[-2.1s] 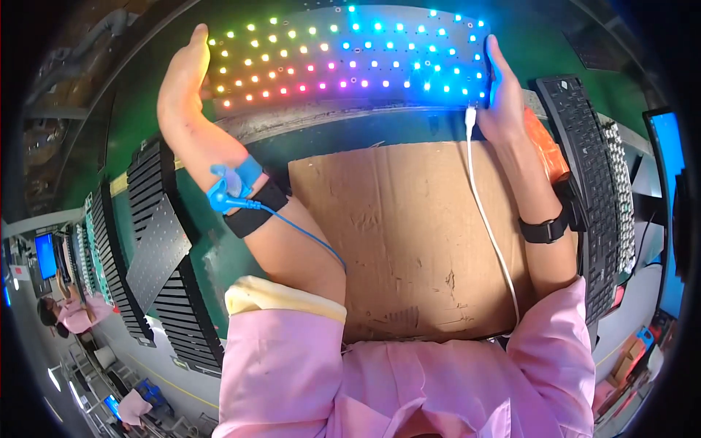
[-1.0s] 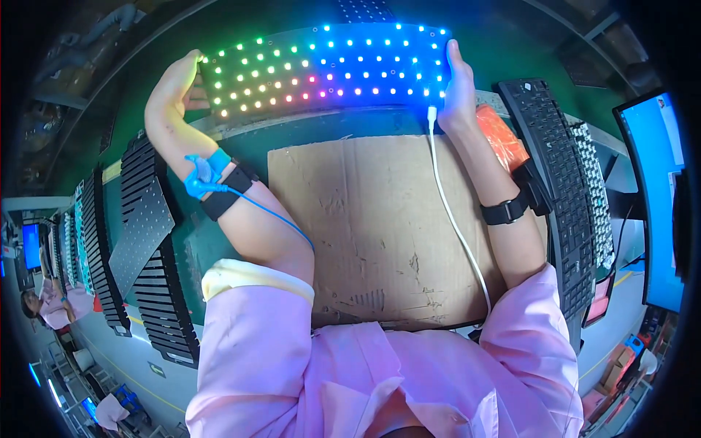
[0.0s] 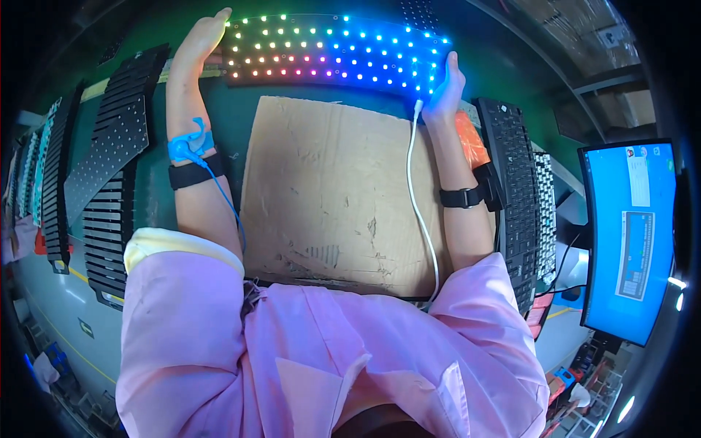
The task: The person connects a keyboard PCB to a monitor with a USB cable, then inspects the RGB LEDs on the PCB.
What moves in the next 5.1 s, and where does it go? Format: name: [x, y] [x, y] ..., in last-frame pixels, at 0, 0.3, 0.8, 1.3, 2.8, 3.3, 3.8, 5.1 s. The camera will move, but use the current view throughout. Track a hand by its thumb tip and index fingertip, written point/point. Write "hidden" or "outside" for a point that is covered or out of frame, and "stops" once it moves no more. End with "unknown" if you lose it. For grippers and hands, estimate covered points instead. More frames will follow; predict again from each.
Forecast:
black RGB keyboard PCB: [334, 51] [341, 54] [341, 58] [342, 59] outside outside outside [356, 17]
white USB cable: [415, 205] [417, 203] [418, 206] [420, 205] [466, 219] [464, 202] [469, 208] [432, 194]
left hand: [231, 8]/[229, 28] [235, 13]/[224, 28] [240, 14]/[231, 32] [283, 1]/outside unknown
right hand: [455, 55]/[434, 51] [456, 54]/[430, 57] [455, 58]/[428, 61] [456, 53]/[429, 61] [496, 58]/[470, 74] [486, 57]/[463, 72] [497, 69]/[475, 84] [496, 34]/[469, 24]

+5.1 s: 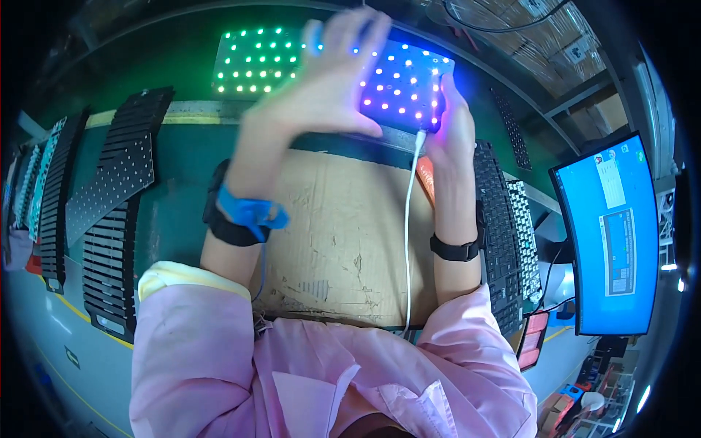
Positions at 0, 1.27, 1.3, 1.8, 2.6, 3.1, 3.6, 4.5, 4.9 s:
black RGB keyboard PCB: [332, 72] [361, 59] [357, 59] [333, 31] [231, 29] [250, 40] [255, 44] stops
black RGB keyboard PCB: [109, 185] [109, 185] [109, 185] [109, 185] [109, 185] [109, 185] [111, 185] [177, 30] [485, 49]
white USB cable: [407, 230] [428, 227] [424, 229] [437, 208] [362, 244] [354, 237] [367, 238] [416, 258] [478, 263]
left hand: [369, 86]/[363, 6] [392, 82]/outside [405, 99]/[432, 13] [397, 67]/outside [281, 43]/outside [289, 28]/outside [134, 206]/[130, 132] [337, 48]/outside [354, 85]/outside
right hand: [453, 75]/[429, 69] [499, 79]/[472, 67] [499, 78]/[471, 66] [454, 80]/[428, 95] [322, 138]/[313, 155] [317, 145]/[311, 163] [316, 134]/[312, 151] [421, 109]/[381, 107] [479, 146]/[443, 170]

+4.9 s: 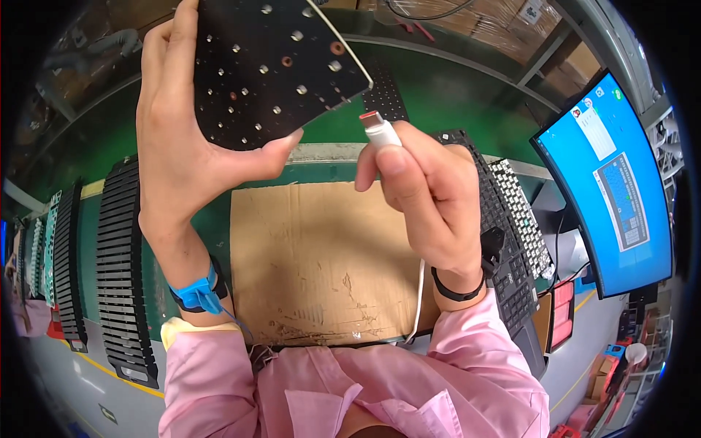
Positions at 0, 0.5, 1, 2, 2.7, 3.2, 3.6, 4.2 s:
black RGB keyboard PCB: [257, 77] [266, 91] [288, 99] [215, 122] [294, 85] [304, 77] [310, 78] [279, 103]
white USB cable: [423, 265] [415, 261] [411, 264] [375, 233] [410, 236] [415, 236] [417, 236] [409, 248]
left hand: [266, 125]/outside [281, 137]/outside [322, 128]/outside [298, 122]/[260, 4] [175, 75]/[162, 69] [151, 56]/[150, 103] [158, 57]/[168, 82] [355, 141]/[370, 47]
right hand: [387, 146]/[369, 179] [367, 150]/[376, 183] [377, 139]/[368, 184] [364, 102]/[351, 135] [451, 58]/[412, 49] [479, 60]/[434, 42] [481, 62]/[441, 40] [431, 87]/[417, 79]

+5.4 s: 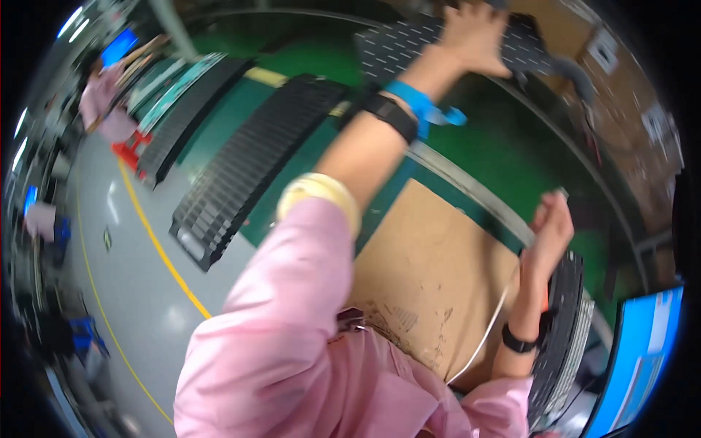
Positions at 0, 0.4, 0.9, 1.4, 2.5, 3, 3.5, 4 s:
black RGB keyboard PCB: [451, 49] [457, 103] [515, 135] stops
white USB cable: [502, 304] [450, 314] [443, 307] [447, 295] [473, 276] [470, 290] [468, 291] hidden
left hand: [511, 75]/[510, 15] [494, 129]/[502, 88] [636, 170]/[642, 133] outside outside [120, 183]/[118, 131] [463, 107]/[466, 117] [429, 160]/[423, 161]
right hand: [550, 199]/[536, 201] [434, 210]/[441, 218] [435, 204]/[439, 211] [441, 198]/[443, 205] [467, 208]/[462, 222] [461, 205]/[457, 219] [461, 207]/[456, 220] unknown

